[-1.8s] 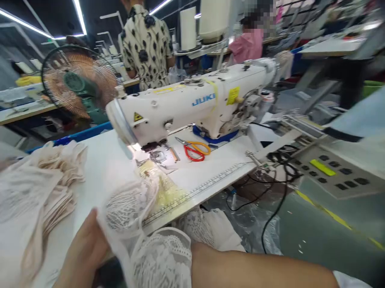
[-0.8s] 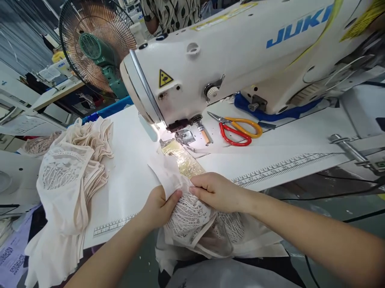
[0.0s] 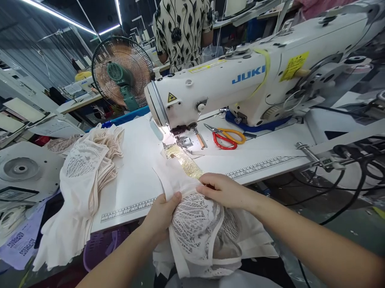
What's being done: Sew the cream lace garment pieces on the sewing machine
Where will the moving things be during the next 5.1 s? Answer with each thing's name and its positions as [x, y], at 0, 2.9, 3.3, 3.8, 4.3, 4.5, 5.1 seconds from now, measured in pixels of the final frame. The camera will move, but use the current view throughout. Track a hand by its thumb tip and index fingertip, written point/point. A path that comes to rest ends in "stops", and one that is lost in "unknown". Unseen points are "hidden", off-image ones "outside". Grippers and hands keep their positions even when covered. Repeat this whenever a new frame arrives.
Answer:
cream lace bra piece: [197, 228] [199, 199] [183, 186] [174, 179] [168, 177] stops
left hand: [187, 192]/[190, 192] [183, 163]/[181, 155] [183, 166]/[182, 164] [182, 160]/[180, 160] [182, 158]/[181, 155] [182, 160]/[181, 154] [180, 170]/[178, 150]

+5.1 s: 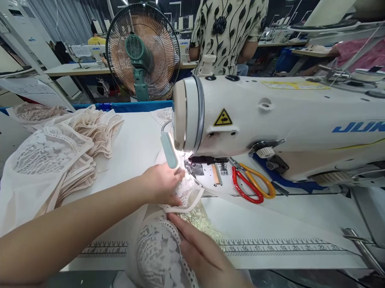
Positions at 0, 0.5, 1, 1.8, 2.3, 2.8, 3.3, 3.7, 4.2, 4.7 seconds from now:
cream lace bra piece: [165, 216] [169, 227] [165, 230] [165, 202] [159, 191] [157, 197] [160, 202] [167, 201] [170, 198] [171, 198]
left hand: [180, 205]/[183, 172] [173, 221]/[191, 212] [182, 216]/[193, 211] [181, 182]/[186, 185] [178, 168]/[183, 169] [172, 185]/[177, 184] [178, 176]/[161, 176] [168, 181]/[179, 174] [174, 179]/[177, 177] [173, 176]/[177, 173]
right hand: [185, 238]/[170, 215] [207, 193]/[200, 198] [205, 213]/[197, 212] [197, 191]/[194, 195] [199, 190]/[191, 190] [213, 217]/[201, 209] [178, 224]/[171, 208] [193, 206]/[183, 196] [194, 199]/[187, 189] [194, 196]/[187, 185]

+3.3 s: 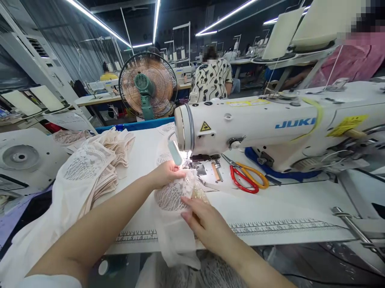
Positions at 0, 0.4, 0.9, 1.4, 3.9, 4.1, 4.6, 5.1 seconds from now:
cream lace bra piece: [173, 194] [178, 198] [181, 196] [182, 196] [181, 180] [183, 176] [181, 172] [175, 161]
left hand: [185, 174]/[172, 175] [178, 182]/[186, 176] [182, 180]/[185, 179] [182, 177]/[185, 176] unknown
right hand: [189, 209]/[182, 198] [200, 199]/[191, 192] [200, 194]/[194, 187] [200, 191]/[194, 184] [230, 215]/[208, 207] [231, 220]/[211, 217] [224, 216]/[207, 212] [221, 206]/[202, 198]

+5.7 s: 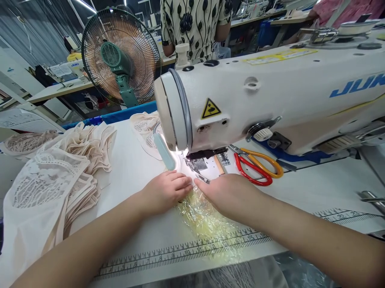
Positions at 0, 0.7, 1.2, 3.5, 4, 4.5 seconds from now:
cream lace bra piece: [153, 144] [150, 138] [148, 128] [142, 120] stops
cream lace bra piece: hidden hidden hidden hidden [172, 230] [174, 247]
left hand: [188, 191]/[193, 189] [180, 172]/[184, 170] [161, 153]/[158, 147] unknown
right hand: [222, 195]/[196, 181] [212, 201]/[192, 180] [246, 272]/[237, 261] unknown

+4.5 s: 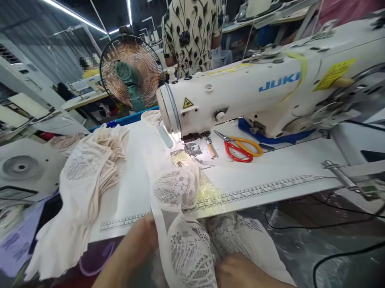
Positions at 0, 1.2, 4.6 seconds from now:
cream lace bra piece: [177, 212] [197, 213] hidden
right hand: [211, 279]/outside [194, 188]/[203, 195] unknown

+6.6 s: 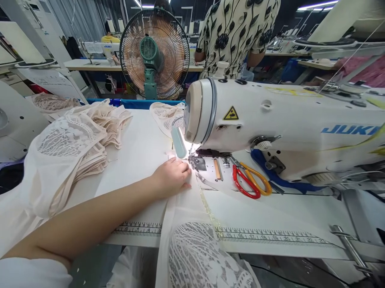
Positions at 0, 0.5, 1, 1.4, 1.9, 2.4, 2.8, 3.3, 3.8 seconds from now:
cream lace bra piece: [196, 248] [194, 239] [185, 228] [182, 214] [176, 209] [172, 201] [171, 196] [156, 198] [158, 204]
left hand: [189, 186]/[188, 174] [188, 183]/[188, 174] [189, 187]/[188, 184] [187, 178]/[186, 177] [194, 178]/[188, 180] [191, 180]/[188, 172] [189, 178]/[185, 163] [172, 181]/[187, 171] [189, 208]/[197, 194]

